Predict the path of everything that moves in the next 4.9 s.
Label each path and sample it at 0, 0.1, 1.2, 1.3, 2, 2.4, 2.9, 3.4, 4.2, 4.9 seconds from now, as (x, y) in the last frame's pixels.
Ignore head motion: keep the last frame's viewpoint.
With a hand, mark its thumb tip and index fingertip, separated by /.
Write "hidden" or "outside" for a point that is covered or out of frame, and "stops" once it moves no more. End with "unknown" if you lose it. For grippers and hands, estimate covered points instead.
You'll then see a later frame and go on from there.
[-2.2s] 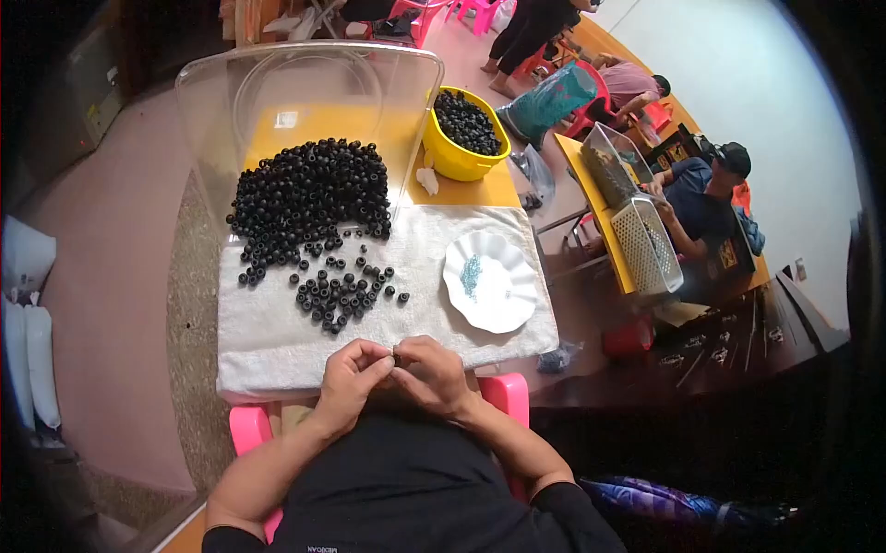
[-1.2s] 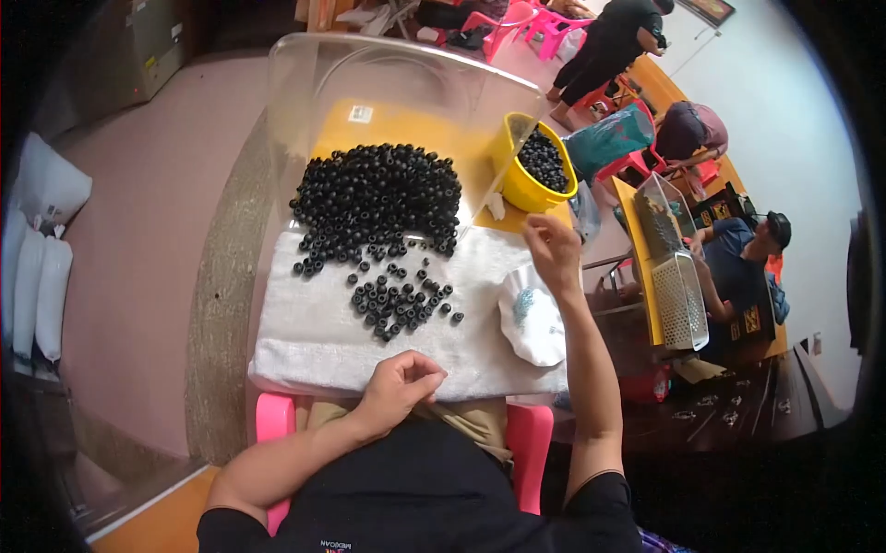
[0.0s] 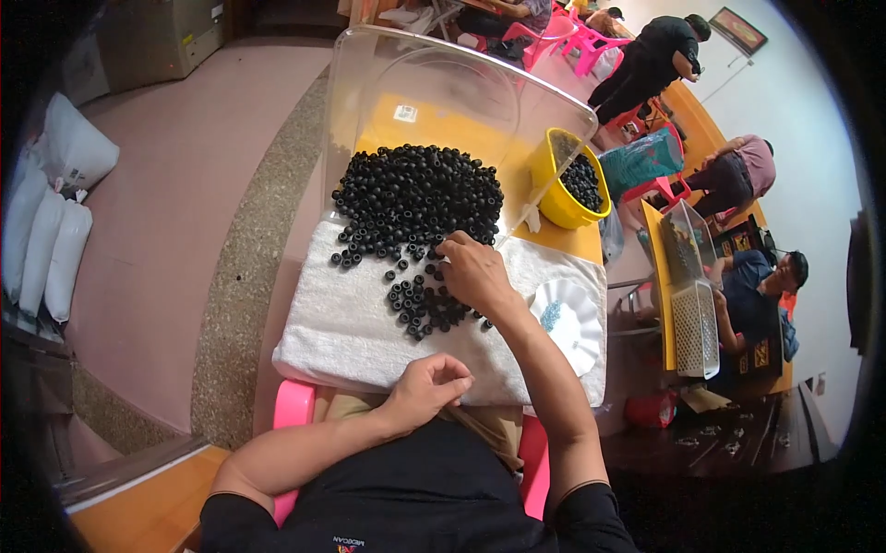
left hand: (468, 382)/(469, 378) (468, 383)/(469, 379) (457, 370)/(459, 360) (457, 371)/(458, 360) (457, 375)/(459, 362) (455, 374)/(455, 361) (458, 377)/(457, 370) (458, 376)/(456, 370) (463, 383)/(464, 371) (459, 395)/(459, 383)
right hand: (448, 264)/(442, 251) (448, 264)/(443, 252) (465, 378)/(468, 361) (465, 379)/(468, 363) (465, 386)/(471, 369) (463, 384)/(468, 367) (553, 348)/(558, 339) (552, 345)/(549, 341) (472, 380)/(469, 371) (476, 398)/(470, 392)

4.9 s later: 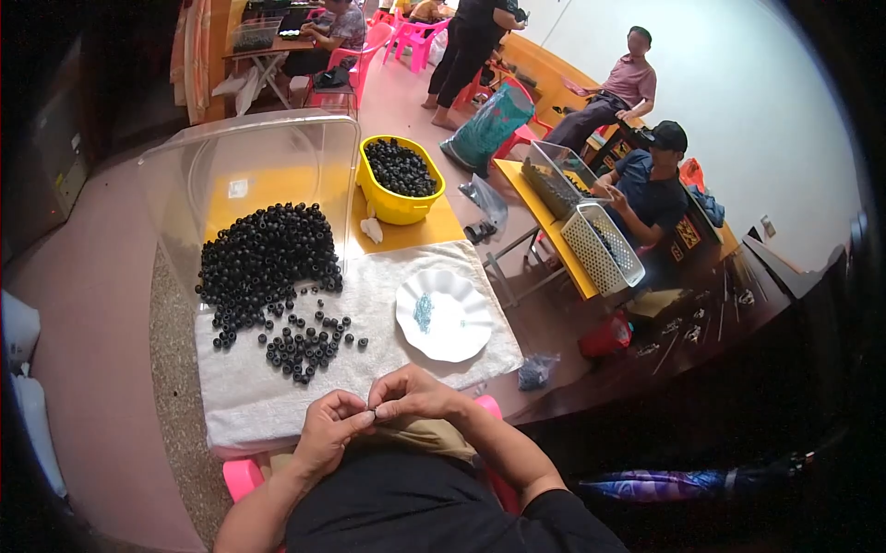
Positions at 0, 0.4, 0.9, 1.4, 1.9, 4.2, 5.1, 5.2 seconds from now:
small dark ring insert: (320, 303) (320, 303) (320, 303) (320, 303) (320, 296) hidden (372, 395) (374, 398)
left hand: (366, 417)/(362, 406) (371, 422)/(367, 411) (364, 415)/(359, 409) (362, 398)/(358, 390) (365, 400)/(360, 394) (358, 397)/(353, 391) (371, 406)/(369, 399) (373, 408)/(371, 400)
right hand: (379, 413)/(373, 410) (381, 420)/(376, 415) (374, 421)/(371, 413) (379, 399)/(371, 386) (329, 299)/(327, 295) (380, 385)/(369, 377) (379, 394)/(376, 392) (380, 396)/(376, 394)

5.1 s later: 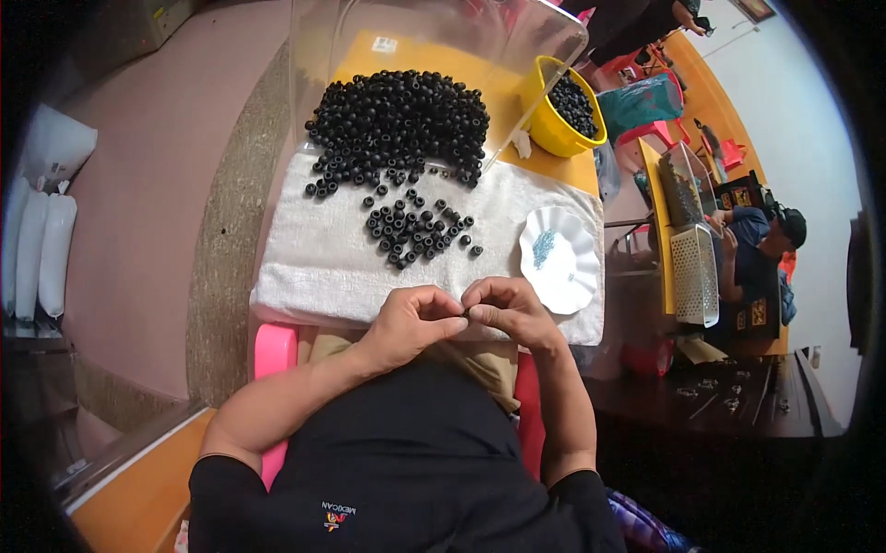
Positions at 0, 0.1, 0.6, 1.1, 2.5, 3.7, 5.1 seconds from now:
small dark ring insert: (465, 311) (466, 315) (469, 328) (460, 317) (460, 314) (433, 172) (433, 172)
right hand: (473, 313)/(469, 310) (472, 316)/(468, 312) (476, 329)/(473, 326) (470, 322)/(469, 318) (456, 331)/(463, 309) (514, 194)/(517, 183) (424, 214)/(425, 199)

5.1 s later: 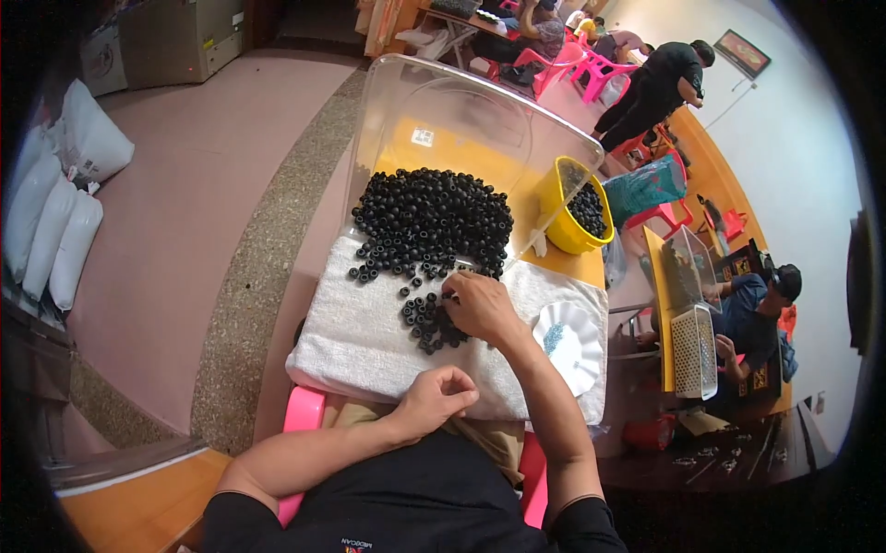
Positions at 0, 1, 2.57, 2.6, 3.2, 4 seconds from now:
small dark ring insert: (472, 270) (472, 270) hidden hidden hidden (474, 292)
left hand: (477, 394)/(473, 392) (470, 389)/(467, 375) (465, 375)/(459, 368) stops
right hand: (450, 303)/(452, 290) (486, 394)/(477, 376) (480, 275)/(475, 270) (481, 276)/(475, 271) (481, 283)/(472, 277) (486, 304)/(478, 295)

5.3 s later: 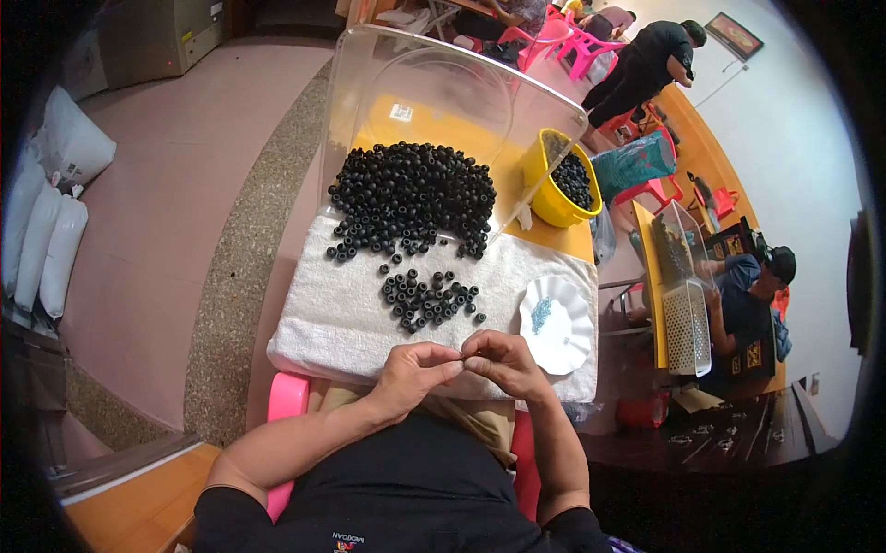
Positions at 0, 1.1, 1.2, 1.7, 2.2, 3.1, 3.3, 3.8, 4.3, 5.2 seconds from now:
small dark ring insert: (462, 359) (459, 360) hidden hidden hidden hidden (453, 359) (447, 363) (450, 373) (446, 365)
left hand: (458, 367)/(460, 358) (452, 361)/(445, 354) (450, 360)/(443, 353) (453, 362)/(446, 355) (454, 365)/(454, 361) (444, 372)/(446, 366) (449, 369)/(449, 360) (447, 369)/(445, 363) (446, 378)/(445, 371) (442, 370)/(439, 365)
right hand: (469, 363)/(464, 353) (465, 369)/(467, 356) (462, 371)/(466, 357) (457, 369)/(461, 355) (459, 377)/(459, 356) (475, 353)/(474, 342) (468, 365)/(465, 351) (455, 374)/(455, 363) (459, 382)/(458, 376) (457, 375)/(456, 367)

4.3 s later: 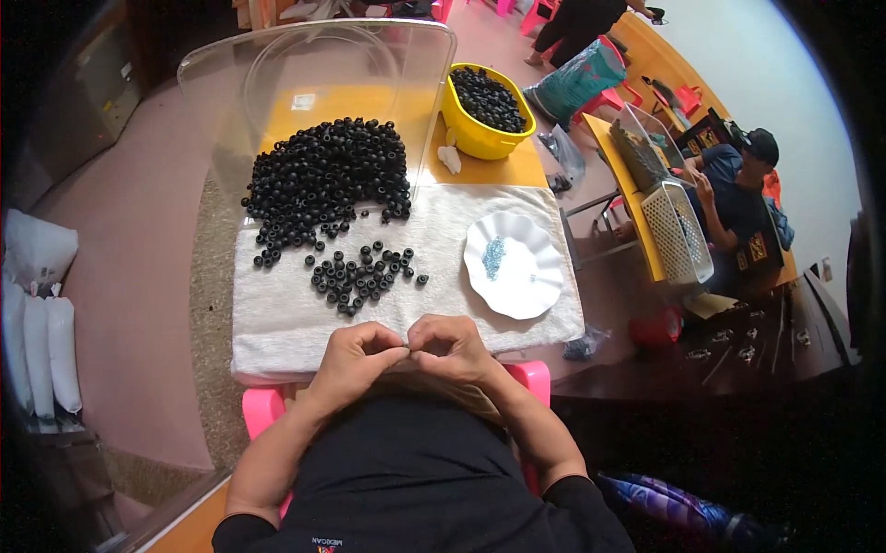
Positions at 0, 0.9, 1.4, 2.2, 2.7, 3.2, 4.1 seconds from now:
small dark ring insert: (408, 347) (400, 339) (403, 343) (398, 334) (406, 342) (403, 346) (412, 301)
left hand: (403, 353)/(400, 347) (395, 347)/(390, 342) (399, 350)/(395, 347) (396, 344)/(391, 340) (401, 351)/(394, 348) (401, 355)/(395, 355) (391, 334)/(388, 328)
right hand: (418, 354)/(414, 348) (414, 348)/(410, 340) (410, 352)/(416, 343) (416, 346)/(404, 325) (414, 355)/(423, 343) (417, 351)/(418, 357) (433, 311)/(438, 300)

